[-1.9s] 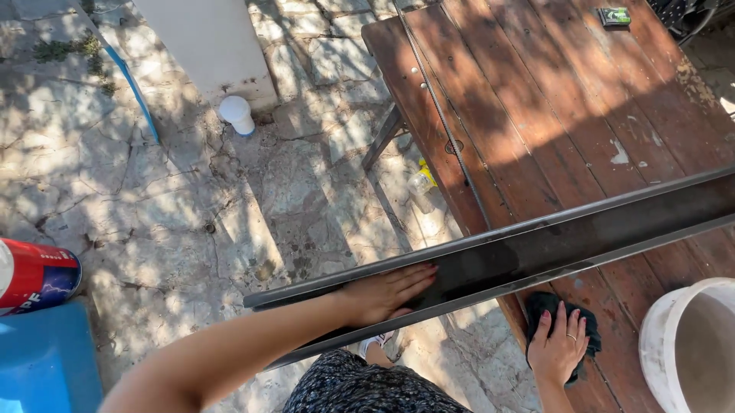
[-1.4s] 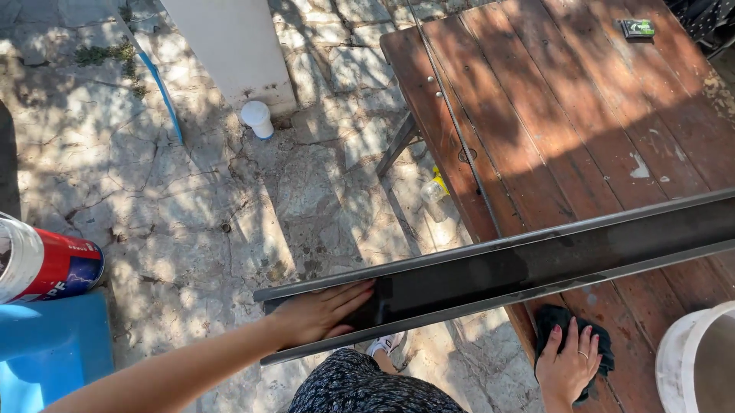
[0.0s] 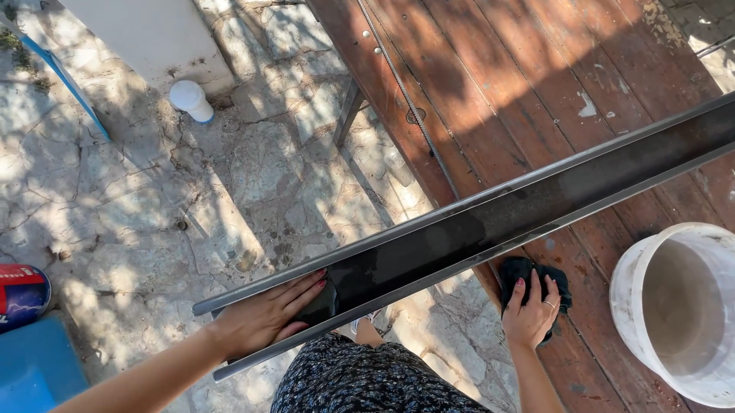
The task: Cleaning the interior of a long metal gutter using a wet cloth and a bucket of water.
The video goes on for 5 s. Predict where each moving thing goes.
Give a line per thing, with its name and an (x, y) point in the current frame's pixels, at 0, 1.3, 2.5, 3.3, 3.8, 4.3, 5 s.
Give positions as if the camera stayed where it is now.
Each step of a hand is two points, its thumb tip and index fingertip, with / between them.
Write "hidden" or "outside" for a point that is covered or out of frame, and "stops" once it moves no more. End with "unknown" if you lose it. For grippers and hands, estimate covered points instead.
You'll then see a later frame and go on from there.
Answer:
dark scouring pad: (318, 303) (339, 294) (394, 263) (387, 258) (386, 261) (397, 260) (345, 278)
left hand: (301, 329)/(315, 286) (325, 316)/(341, 274) (382, 283)/(398, 245) (377, 278)/(392, 239) (373, 281)/(392, 246) (385, 279)/(404, 244) (334, 298)/(351, 260)
right hand: (522, 284)/(532, 273) (521, 282)/(533, 272) (522, 268)/(534, 269) unknown

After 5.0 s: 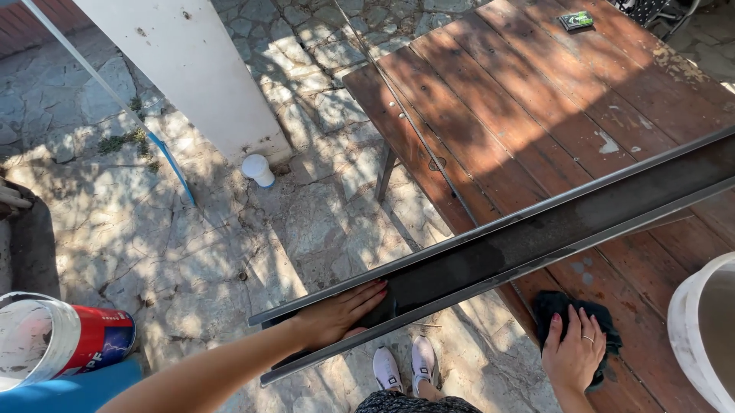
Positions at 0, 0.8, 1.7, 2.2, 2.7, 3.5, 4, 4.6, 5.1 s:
dark scouring pad: (379, 309) (384, 315) (370, 316) (364, 325) (389, 312) (352, 325) (387, 310) (356, 327) (390, 315)
left hand: (368, 326)/(384, 293) (374, 334)/(389, 299) (361, 338)/(374, 301) (352, 346)/(369, 310) (377, 332)/(395, 298) (337, 344)/(359, 308) (373, 330)/(392, 296) (343, 348)/(358, 311) (379, 335)/(393, 300)

